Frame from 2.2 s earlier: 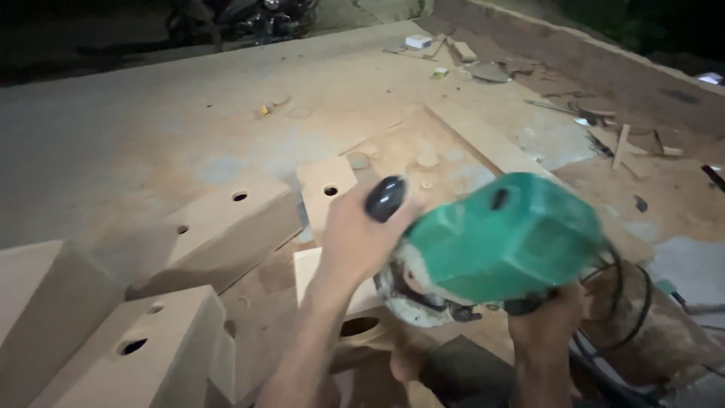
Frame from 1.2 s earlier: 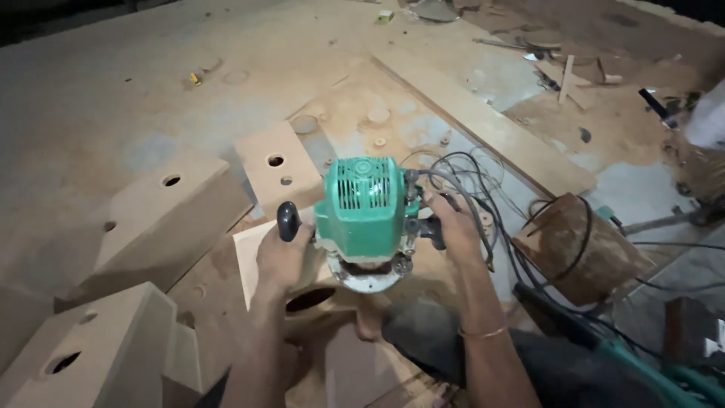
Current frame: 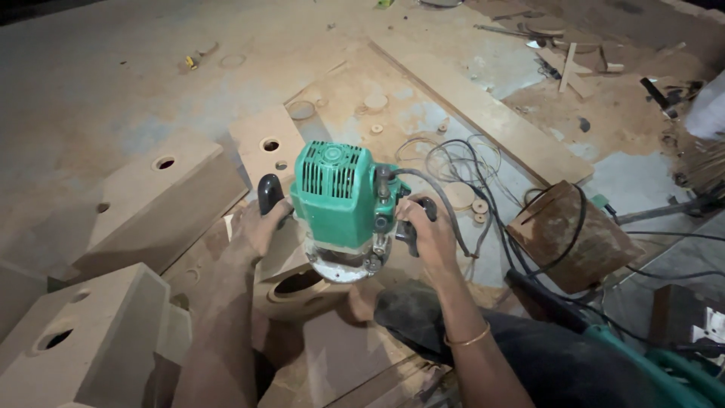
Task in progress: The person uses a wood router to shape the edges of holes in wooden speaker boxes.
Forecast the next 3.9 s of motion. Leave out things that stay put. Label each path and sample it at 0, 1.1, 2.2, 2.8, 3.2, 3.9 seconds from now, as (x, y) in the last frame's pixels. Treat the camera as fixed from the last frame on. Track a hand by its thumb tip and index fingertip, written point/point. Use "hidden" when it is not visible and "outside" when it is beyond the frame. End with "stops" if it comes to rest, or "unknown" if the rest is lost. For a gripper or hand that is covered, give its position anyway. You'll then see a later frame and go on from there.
green wood router: (339, 210) (331, 201) (330, 184) stops
left hand: (287, 204)/(284, 209) (280, 196)/(277, 185) (276, 182)/(276, 213) (276, 181)/(273, 210) (275, 183)/(274, 203) (273, 180)/(274, 215)
right hand: (408, 204)/(403, 210) (403, 189)/(397, 197) (396, 166)/(396, 180) (400, 163)/(401, 178) (398, 165)/(396, 174) (395, 163)/(394, 173)

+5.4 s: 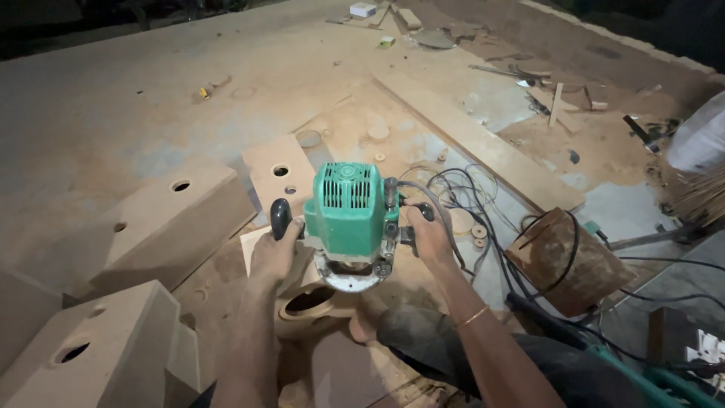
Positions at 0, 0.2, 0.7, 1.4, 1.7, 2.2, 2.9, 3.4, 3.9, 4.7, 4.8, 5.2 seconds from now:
green wood router: (348, 224) (349, 226) (348, 226) (347, 226) (348, 225) (347, 226) (394, 191) (645, 181) (630, 190) (368, 223) (361, 229) (355, 235)
wooden speaker box with large round hole: (301, 279) (301, 279) (301, 279) (301, 279) (301, 279) (301, 279) (301, 279) (307, 299) (312, 298) (298, 267) stops
left hand: (299, 221)/(293, 248) (298, 222)/(293, 245) (296, 221)/(291, 242) (296, 220)/(291, 234) (296, 219)/(291, 234) (297, 219)/(292, 235) (322, 179)/(313, 181) (306, 290)/(275, 271) (320, 306)/(335, 323) (309, 208)/(297, 204) (303, 218)/(294, 220) (301, 231)/(294, 236)
right hand: (411, 209)/(405, 212) (411, 212)/(406, 209) (412, 216)/(407, 208) (411, 217)/(406, 209) (411, 216)/(407, 208) (412, 219)/(409, 228) (463, 207)/(459, 207) (682, 228)/(654, 182) (695, 230)/(660, 173) (437, 215)/(435, 215) (422, 220)/(423, 225) (413, 218)/(410, 218)

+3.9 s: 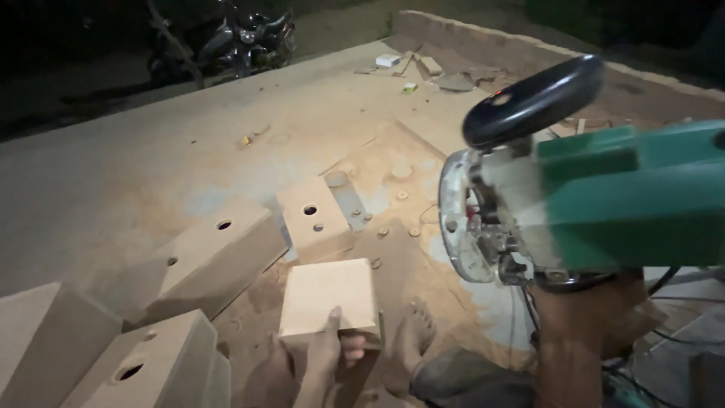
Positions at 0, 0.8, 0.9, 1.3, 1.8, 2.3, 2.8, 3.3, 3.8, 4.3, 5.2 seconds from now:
green wood router: (583, 204) (377, 237) (371, 243) (366, 249) (367, 244) (365, 251) (368, 244) (366, 243) (362, 242) (361, 243) (363, 234)
wooden speaker box with large round hole: (330, 308) (320, 280) stops
left hand: (335, 314)/(349, 331) (326, 223)/(317, 220) (322, 233)/(315, 234) (320, 244)/(314, 248) (324, 247)/(326, 256) (322, 250)/(322, 259) (323, 245)/(323, 258) (323, 245)/(323, 256) (320, 243)/(322, 252) (321, 242)/(322, 252) (320, 236)/(319, 240)
right hand: (636, 236)/(606, 189) (437, 232)/(436, 232) (425, 236)/(426, 240) (418, 234)/(415, 235) (419, 231)/(417, 231) (419, 237)/(419, 236) (420, 232)/(419, 227) (418, 234)/(420, 225) (417, 237)/(418, 227) (414, 235)/(415, 225) (417, 226)/(415, 223)

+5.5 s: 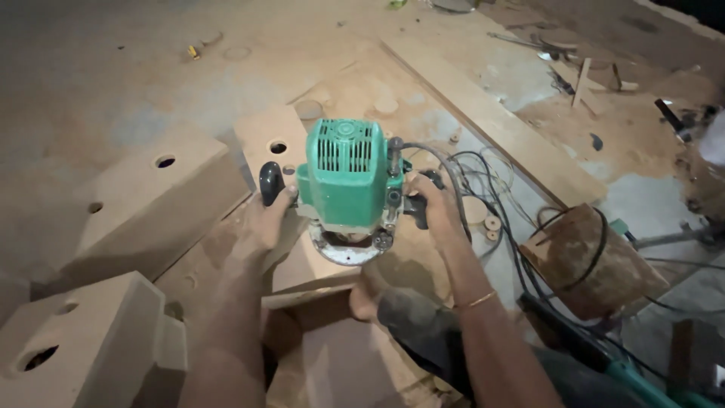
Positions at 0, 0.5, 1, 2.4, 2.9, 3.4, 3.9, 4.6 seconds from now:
green wood router: (346, 188) (347, 181) (349, 178) (347, 174) (348, 173) (346, 176) (398, 171) (660, 167)
wooden speaker box with large round hole: (308, 256) (308, 256) (308, 256) (308, 256) (308, 256) (308, 256) (308, 256) (336, 241)
left hand: (291, 188)/(285, 193) (296, 196)/(292, 192) (290, 178)/(289, 214) (288, 172)/(287, 209) (288, 171)/(286, 209) (288, 172)/(287, 209) (333, 150)/(308, 158) (302, 233)/(292, 212)
right hand: (416, 179)/(412, 187) (416, 173)/(414, 180) (417, 171)/(419, 178) (416, 170)/(417, 178) (418, 170)/(416, 180) (415, 170)/(413, 180) (473, 177)/(474, 177) outside/(684, 136)

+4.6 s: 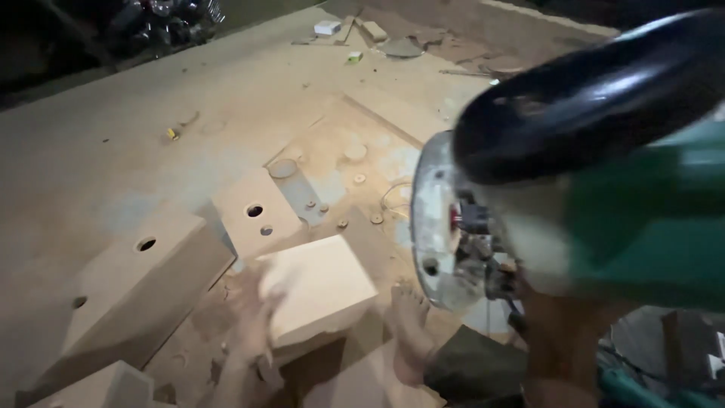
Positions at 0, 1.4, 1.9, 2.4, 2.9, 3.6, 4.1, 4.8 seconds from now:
green wood router: (589, 204) (547, 250) (374, 262) (338, 280) (332, 282) stops
wooden speaker box with large round hole: (315, 297) (259, 327) stops
left hand: (280, 294)/(269, 272) (320, 303)/(318, 249) (306, 246)/(290, 238) (287, 282)/(282, 281) (285, 282)/(281, 281) (286, 276)/(287, 280) stops
right hand: (646, 220)/(605, 172) (585, 250)/(561, 213) (454, 246)/(448, 239) (395, 253)/(392, 259) (389, 260)/(387, 257) (393, 273)/(391, 266) stops

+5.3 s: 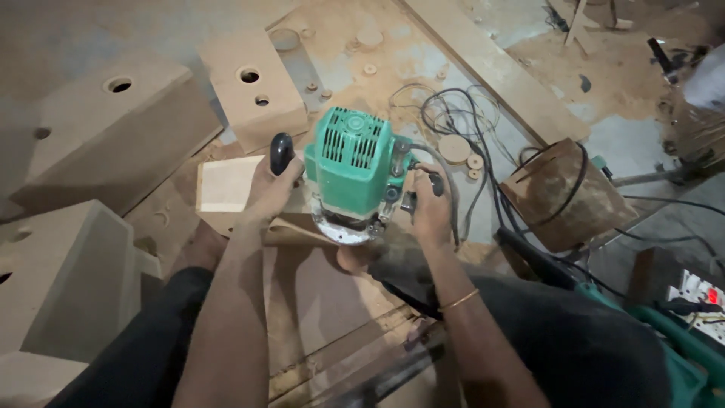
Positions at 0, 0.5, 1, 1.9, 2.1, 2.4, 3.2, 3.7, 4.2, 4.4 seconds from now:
green wood router: (352, 175) (354, 165) (356, 156) (357, 148) (356, 146) (356, 146) (352, 146) (376, 151) (552, 152) (566, 139)
wooden speaker box with large round hole: (279, 202) (279, 202) (279, 202) (279, 202) (279, 202) (279, 202) (279, 202) (279, 202) (303, 206) (303, 200)
left hand: (301, 159)/(298, 165) (301, 150)/(299, 155) (298, 137)/(285, 120) (299, 132)/(292, 144) (297, 131)/(290, 144) (295, 131)/(290, 147) (292, 128)/(288, 145) (317, 113)/(300, 95) (241, 230)/(266, 172) (242, 229)/(269, 168)
right hand: (420, 172)/(418, 167) (423, 165)/(416, 180) (427, 154)/(419, 167) (430, 146)/(425, 154) (429, 145)/(424, 156) (429, 145)/(425, 152) (428, 144)/(426, 155) (445, 166)/(437, 174) (582, 202)/(561, 172) (585, 203)/(565, 168)

